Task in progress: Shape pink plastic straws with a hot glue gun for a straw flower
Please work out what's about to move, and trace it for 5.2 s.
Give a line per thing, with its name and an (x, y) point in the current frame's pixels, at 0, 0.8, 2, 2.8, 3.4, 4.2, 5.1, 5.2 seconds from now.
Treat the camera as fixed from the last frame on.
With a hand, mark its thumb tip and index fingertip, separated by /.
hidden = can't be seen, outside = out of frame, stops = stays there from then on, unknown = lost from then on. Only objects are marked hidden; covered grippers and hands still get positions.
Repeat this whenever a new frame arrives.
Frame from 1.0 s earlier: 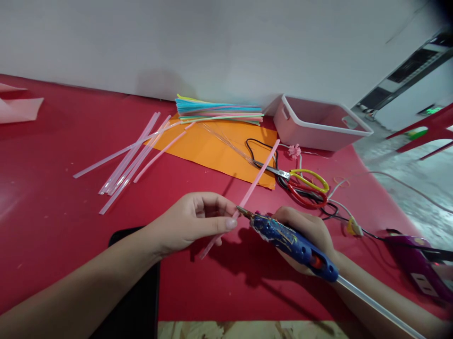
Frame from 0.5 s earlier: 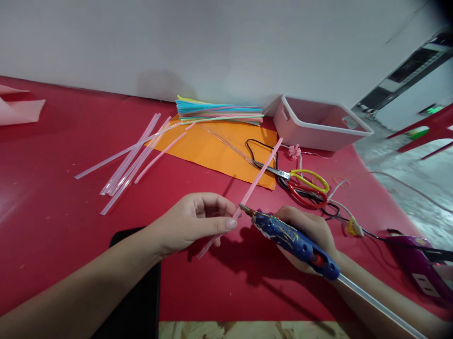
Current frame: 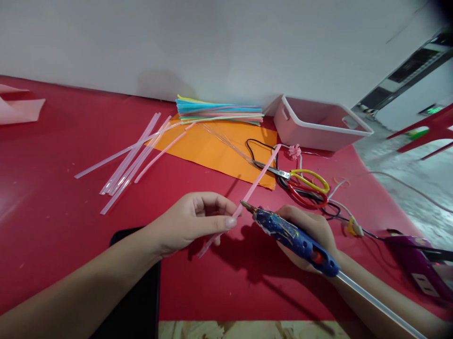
blue hot glue gun: (293, 239) (296, 237) (294, 242) (293, 240) (293, 237) (293, 234) (292, 231) (291, 228)

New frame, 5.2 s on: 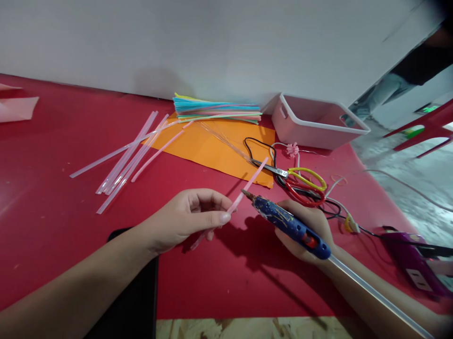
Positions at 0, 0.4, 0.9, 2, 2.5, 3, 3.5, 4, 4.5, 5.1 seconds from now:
pink plastic straw: (235, 204) (235, 203) (237, 199) (237, 204) (236, 204) (235, 204) (233, 205) (232, 205) (227, 192) (260, 240)
blue hot glue gun: (289, 226) (287, 223) (297, 210) (285, 234) (285, 233) (285, 229) (284, 228) (278, 213) (253, 225) (251, 225)
left hand: (234, 217)/(228, 214) (233, 216)/(227, 215) (233, 214)/(227, 213) (236, 217)/(227, 218) (235, 217)/(226, 216) (235, 218)/(227, 215) (234, 218)/(227, 214) (234, 218)/(225, 214) (235, 206)/(221, 202) (250, 271)/(243, 261)
right hand: (276, 224)/(274, 220) (276, 221)/(273, 217) (279, 212)/(282, 212) (270, 230)/(268, 223) (270, 228)/(269, 221) (273, 227)/(269, 218) (273, 226)/(269, 217) (273, 218)/(271, 208) (280, 223)/(257, 209) (279, 208)/(272, 219)

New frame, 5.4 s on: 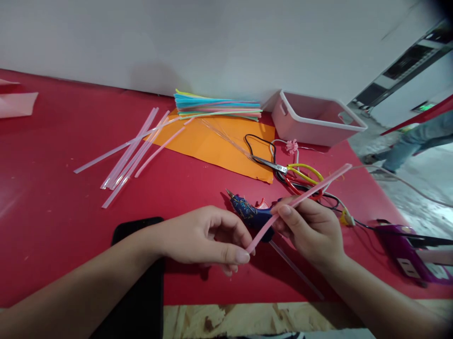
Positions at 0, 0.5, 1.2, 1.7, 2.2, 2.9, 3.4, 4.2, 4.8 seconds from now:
pink plastic straw: (264, 231) (250, 209) (229, 186) (247, 200) stops
blue hot glue gun: (253, 217) (253, 217) (267, 199) (300, 232) (300, 233) (302, 229) (301, 227) stops
left hand: (255, 262)/(248, 254) (250, 236)/(242, 231) (235, 199)/(229, 194) (243, 222)/(238, 212) (244, 220)/(238, 213) (244, 221)/(241, 212) (244, 219)/(243, 208) (242, 219)/(245, 206) (239, 226)/(242, 204)
right hand: (278, 205)/(272, 216) (278, 201)/(267, 201) (285, 206)/(273, 192) (281, 232)/(281, 226) (281, 228)/(279, 226) (281, 229)/(281, 221) (281, 228)/(283, 219) (281, 224)/(282, 216) (283, 224)/(284, 216)

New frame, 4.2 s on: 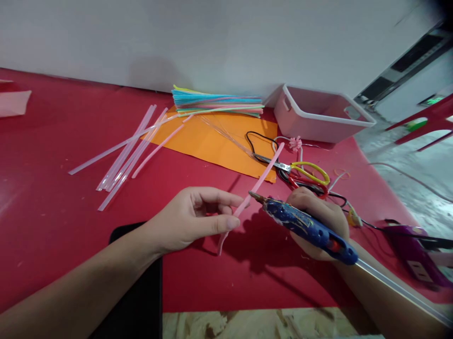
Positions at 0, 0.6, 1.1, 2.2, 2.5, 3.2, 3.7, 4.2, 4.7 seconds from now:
blue hot glue gun: (306, 228) (307, 227) (312, 227) (299, 240) (298, 242) (297, 242) (297, 241) (299, 240) (300, 238)
right hand: (285, 226)/(286, 219) (287, 226)/(288, 218) (287, 221)/(289, 215) (283, 238)/(278, 227) (282, 235)/(277, 227) (285, 242)/(277, 227) (284, 239)/(278, 226) (281, 237)/(279, 226) (282, 234)/(281, 225)

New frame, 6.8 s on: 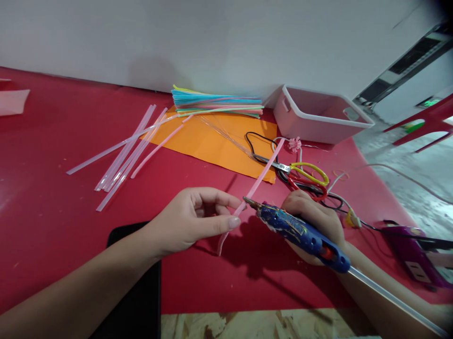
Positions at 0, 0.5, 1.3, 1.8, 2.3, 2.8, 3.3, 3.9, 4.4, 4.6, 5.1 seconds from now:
pink plastic straw: (246, 201) (244, 202) (245, 202) (245, 202) (244, 203) (232, 178) (223, 175) (227, 183) (250, 225) (256, 240) (258, 239)
blue hot glue gun: (301, 235) (301, 234) (301, 232) (301, 231) (300, 231) (301, 224) (266, 203) (258, 216) stops
left hand: (244, 223)/(239, 213) (244, 223)/(239, 213) (243, 221)/(242, 209) (241, 222)/(242, 207) (242, 224)/(244, 207) (236, 198)/(228, 194) (230, 186)/(222, 185) (235, 193)/(228, 188) (252, 239)/(252, 233) (254, 259)/(255, 249) (257, 272)/(258, 256)
right hand: (282, 231)/(283, 222) (283, 229)/(282, 221) (282, 230)/(283, 220) (282, 227)/(283, 219) (284, 226)/(285, 218) (284, 220)/(285, 212) (281, 213)/(269, 194) (290, 214)/(277, 206) (283, 202)/(275, 204) (289, 200)/(279, 204) (275, 208)/(275, 214)

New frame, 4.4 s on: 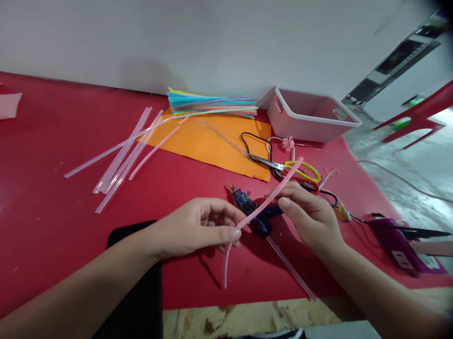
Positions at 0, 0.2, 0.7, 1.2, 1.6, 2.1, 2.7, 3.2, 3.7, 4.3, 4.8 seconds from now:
pink plastic straw: (246, 221) (252, 235) (253, 234) (252, 238) (237, 220) (229, 203) (230, 192) (230, 209) (222, 193) (220, 189) (233, 192)
blue hot glue gun: (253, 212) (253, 212) (253, 212) (253, 212) (253, 211) (263, 211) (296, 220) (297, 218) (276, 216) (252, 202) (252, 202)
left hand: (247, 234)/(247, 229) (250, 252)/(251, 243) (253, 264)/(254, 250) (256, 258)/(254, 249) (245, 229)/(239, 225) (232, 214)/(225, 214) (236, 209)/(209, 193) (234, 216)/(220, 207) (224, 196)/(219, 191) (229, 205)/(222, 206) (245, 213)/(233, 214)
right hand: (276, 199)/(269, 201) (281, 197)/(273, 201) (269, 205)/(269, 210) (273, 210)/(269, 211) (278, 218)/(255, 205) (280, 214)/(264, 202) (272, 219)/(275, 209) (273, 217)/(275, 210) (271, 216)/(265, 204) (261, 228)/(254, 219) (236, 248)/(239, 249)

